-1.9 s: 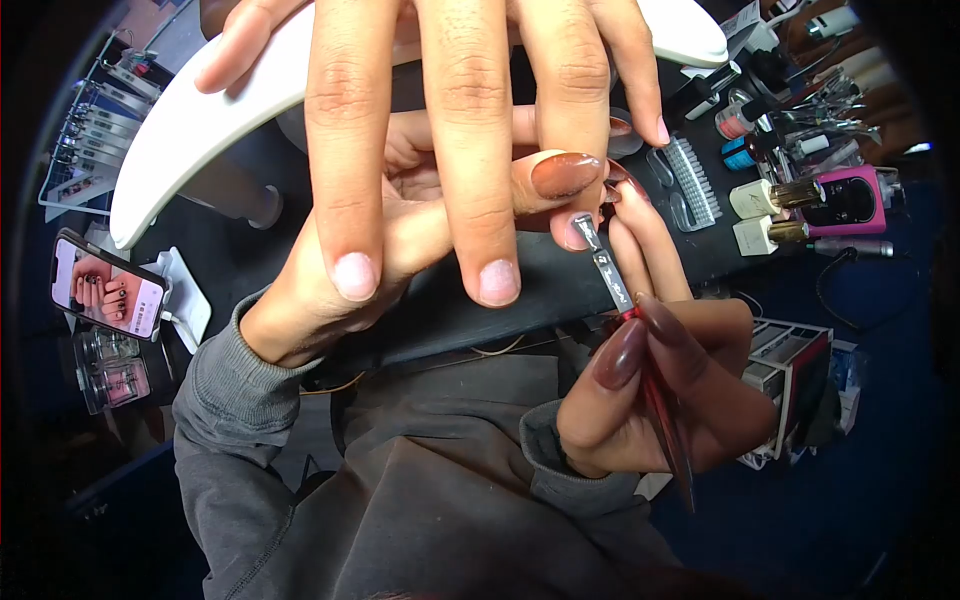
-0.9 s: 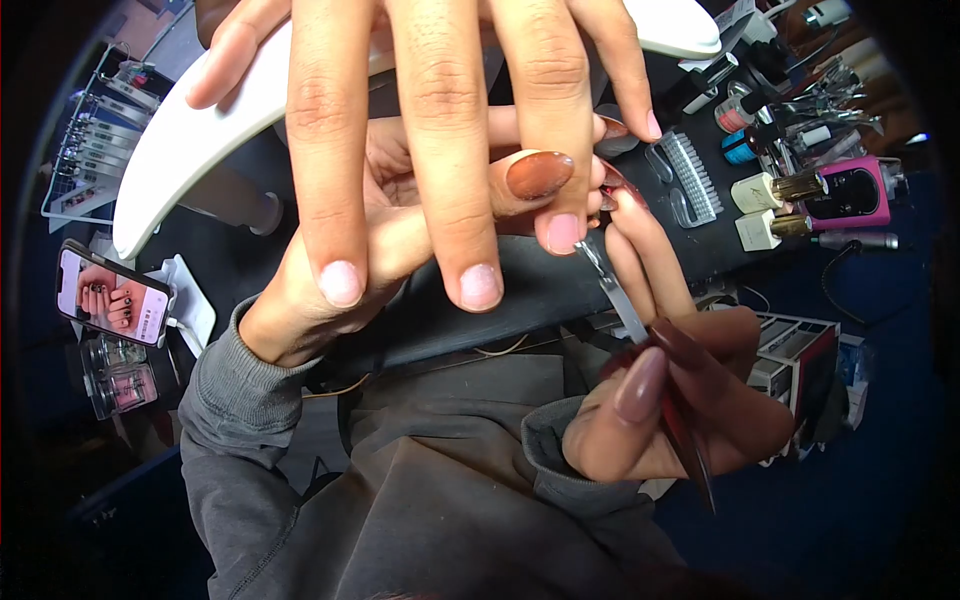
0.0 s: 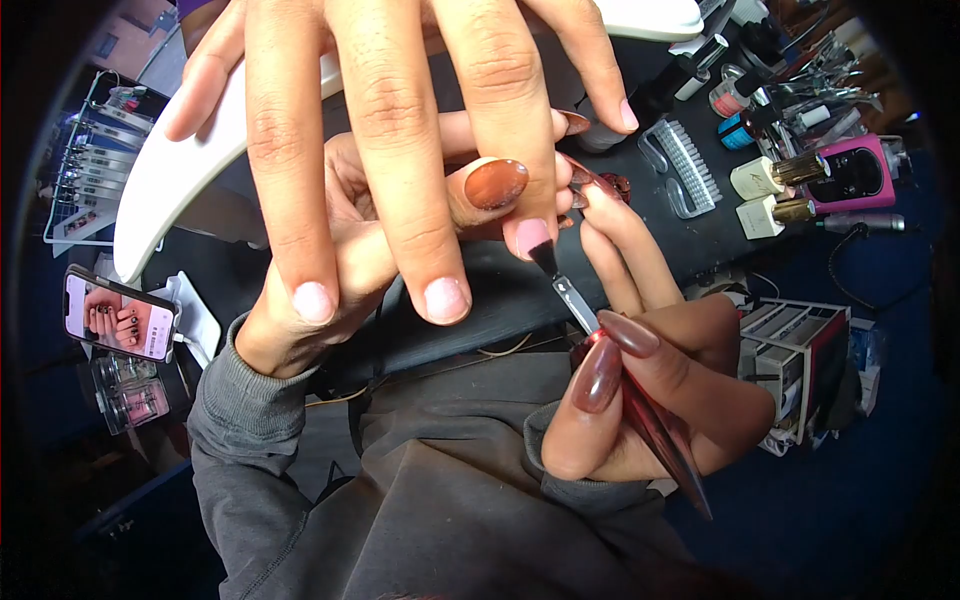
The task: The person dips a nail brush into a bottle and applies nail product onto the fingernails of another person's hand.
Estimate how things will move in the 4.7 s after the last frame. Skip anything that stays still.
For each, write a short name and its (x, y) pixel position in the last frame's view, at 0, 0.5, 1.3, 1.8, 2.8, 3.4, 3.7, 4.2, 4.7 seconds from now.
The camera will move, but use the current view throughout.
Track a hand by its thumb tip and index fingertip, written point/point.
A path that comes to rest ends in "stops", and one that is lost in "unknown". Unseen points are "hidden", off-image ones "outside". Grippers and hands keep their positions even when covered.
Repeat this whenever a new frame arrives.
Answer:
nail polish brush with red tapered cap: (618, 375) (616, 366) (605, 370) (658, 376) (653, 394) (690, 171) (633, 179) (702, 178) (688, 170)
right hand: (599, 344)/(619, 291) (595, 348)/(616, 288) (598, 338)/(599, 287) (639, 345)/(641, 297) (653, 368)/(663, 304) (665, 158)/(678, 168) (616, 185)/(639, 186) (664, 157)/(677, 171) (702, 130)/(687, 172)

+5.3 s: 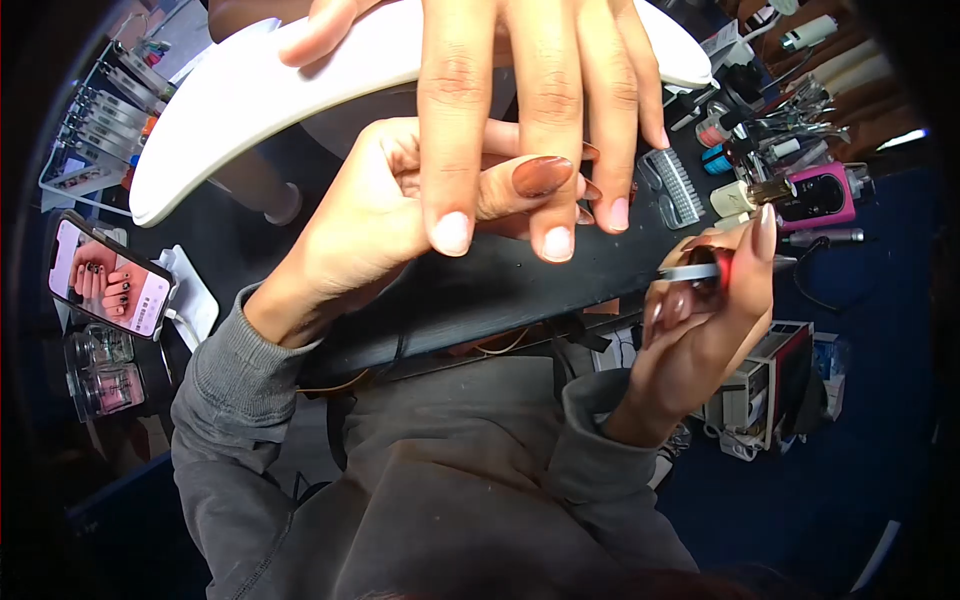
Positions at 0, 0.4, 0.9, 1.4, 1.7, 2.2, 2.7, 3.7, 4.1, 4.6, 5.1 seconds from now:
nail polish brush with red tapered cap: (726, 268) (666, 254) (678, 252) (700, 226) (685, 227) (639, 381) (598, 348) (593, 339) (600, 343) (588, 335) (587, 348)
left hand: (544, 168)/(560, 163) (534, 175)/(558, 159) (546, 175)/(568, 161) (547, 171)/(562, 171) (548, 166)/(561, 167) (528, 188)/(550, 160) (507, 187)/(539, 150) (519, 190)/(540, 152) (521, 191)/(541, 154) (508, 190)/(540, 152) (513, 195)/(536, 150)
right hand: (770, 224)/(706, 245) (721, 190)/(665, 243) (738, 211)/(679, 230) (697, 219)/(706, 204) (671, 219)/(685, 208) (621, 378)/(681, 353) (563, 334)/(597, 317) (563, 340)/(607, 333) (583, 319)/(631, 329) (580, 310)/(619, 313) (569, 304)/(612, 313)

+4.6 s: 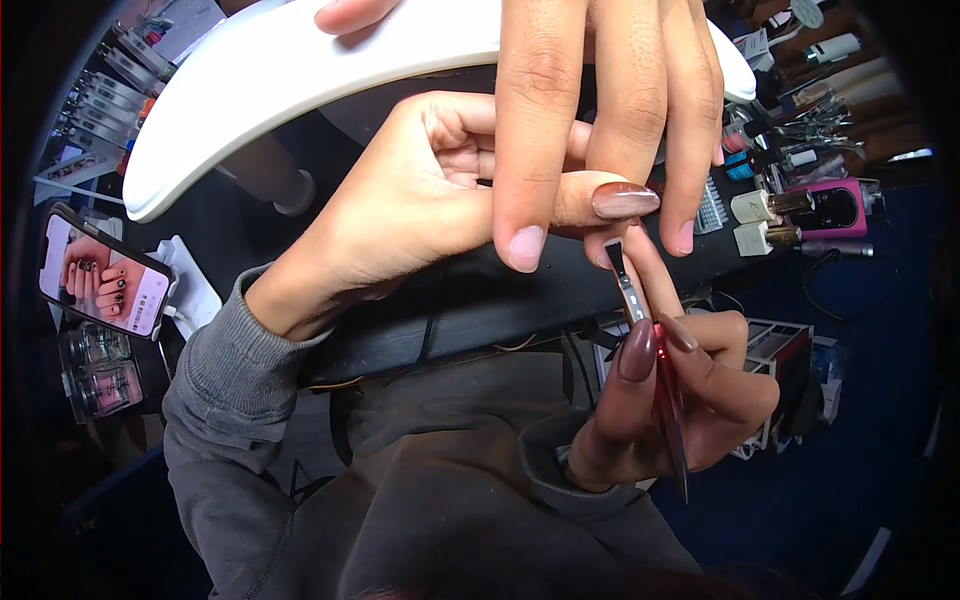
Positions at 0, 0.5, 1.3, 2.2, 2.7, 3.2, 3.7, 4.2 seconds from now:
nail polish brush with red tapered cap: (660, 363) (656, 374) (664, 368) (673, 370) (671, 366) (690, 368) (689, 354) (693, 376)
left hand: (592, 206)/(609, 161) (586, 207)/(599, 156) (613, 206)/(616, 170) (617, 201)/(626, 174) (634, 202)/(627, 152) (572, 202)/(579, 143) (519, 182)/(535, 119) (628, 195)/(607, 131)
right hand: (652, 336)/(692, 343) (641, 330)/(680, 340) (642, 335)/(695, 304) (654, 332)/(706, 300) (649, 330)/(696, 310) (637, 353)/(681, 333) (638, 328)/(706, 309) (657, 348)/(715, 326)

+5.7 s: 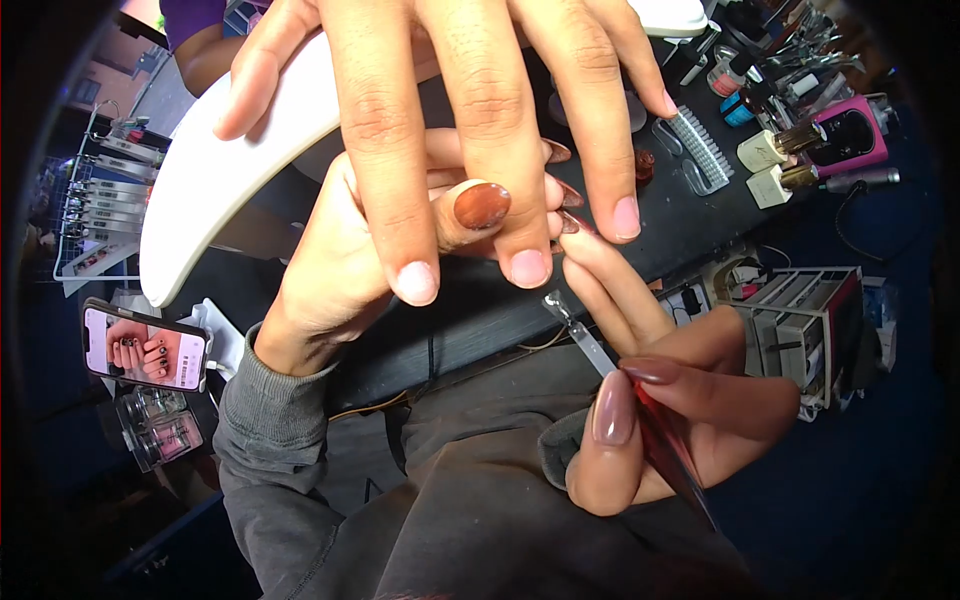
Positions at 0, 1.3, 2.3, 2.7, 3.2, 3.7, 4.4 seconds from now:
nail polish brush with red tapered cap: (642, 408) (734, 149) (701, 144) (702, 155) (730, 167) (721, 474) (540, 328)
left hand: (471, 204)/(499, 136) (494, 211)/(517, 141) (354, 174)/(455, 167) (355, 175)/(464, 167) (347, 180)/(455, 165) (283, 196)/(448, 185) (282, 184)/(455, 155)
right hand: (590, 385)/(655, 343) (710, 145)/(710, 136) (685, 140)/(687, 130) (720, 148)/(698, 138) (741, 168)/(721, 155) (771, 527)/(749, 347) (685, 279)/(581, 253)

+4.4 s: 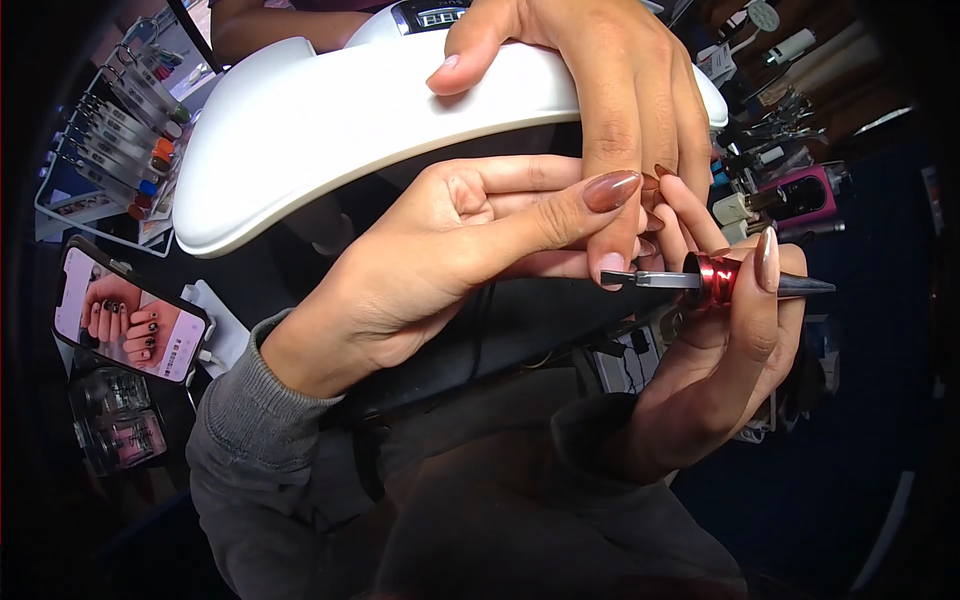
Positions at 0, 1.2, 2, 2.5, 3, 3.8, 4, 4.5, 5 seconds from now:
nail polish brush with red tapered cap: (714, 280) (809, 322) (610, 371) (603, 366) stops
left hand: (615, 165)/(621, 184) (608, 176)/(610, 190) (584, 196)/(593, 181) stops
right hand: (782, 251)/(731, 248) (813, 375)/(809, 289) (554, 389)/(608, 361) (560, 358)/(603, 335) (581, 353)/(626, 339) (578, 347)/(629, 331) (578, 350)/(628, 339) (574, 351)/(620, 335) (577, 348)/(634, 340)

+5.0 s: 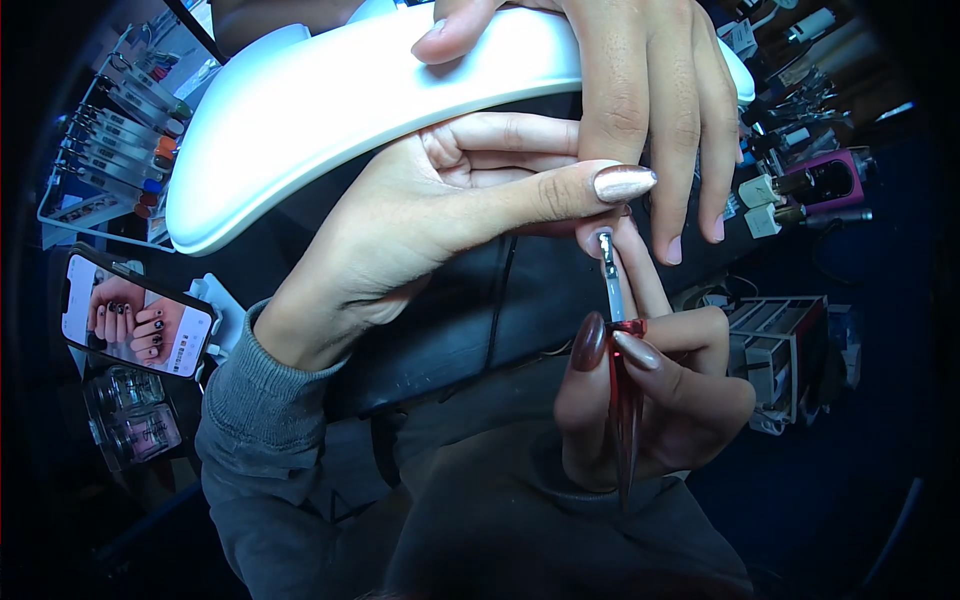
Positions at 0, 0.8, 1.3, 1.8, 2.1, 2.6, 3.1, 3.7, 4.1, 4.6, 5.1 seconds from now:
nail polish brush with red tapered cap: (622, 366) (610, 377) (622, 363) (607, 375) (622, 386) (625, 368) (627, 360) (634, 367) (614, 368) (625, 396) (639, 371)
right hand: (590, 350)/(656, 343) (568, 355)/(628, 338) (591, 351)/(650, 339) (565, 353)/(623, 333) (573, 376)/(634, 353) (583, 355)/(643, 329) (596, 351)/(651, 327) (602, 353)/(667, 330) (557, 337)/(616, 324) (561, 364)/(622, 350) (590, 341)/(645, 327)

